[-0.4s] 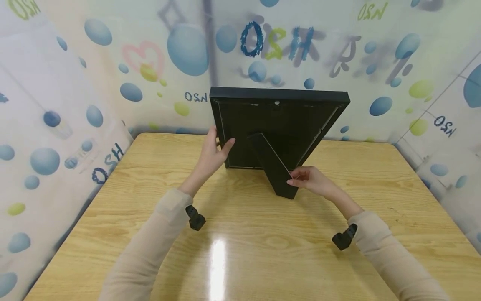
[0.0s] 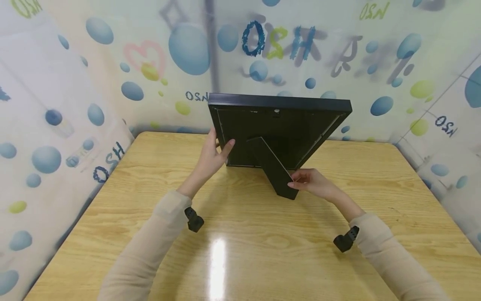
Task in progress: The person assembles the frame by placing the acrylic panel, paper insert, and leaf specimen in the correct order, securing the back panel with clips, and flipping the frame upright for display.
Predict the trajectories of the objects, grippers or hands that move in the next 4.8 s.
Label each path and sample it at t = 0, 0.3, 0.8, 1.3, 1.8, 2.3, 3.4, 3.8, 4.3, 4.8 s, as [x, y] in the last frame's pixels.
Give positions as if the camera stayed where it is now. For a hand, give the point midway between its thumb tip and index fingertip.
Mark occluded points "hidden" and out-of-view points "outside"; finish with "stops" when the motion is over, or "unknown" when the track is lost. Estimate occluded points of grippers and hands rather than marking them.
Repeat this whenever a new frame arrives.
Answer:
left hand: [226, 130] [224, 131] [217, 128] [215, 134] [214, 137] [219, 142] [277, 155] [257, 144] [224, 128] [220, 135]
right hand: [286, 183] [294, 175] [316, 150] [310, 141] [306, 133] [304, 143] [279, 142] [303, 138] [321, 127] [318, 122]

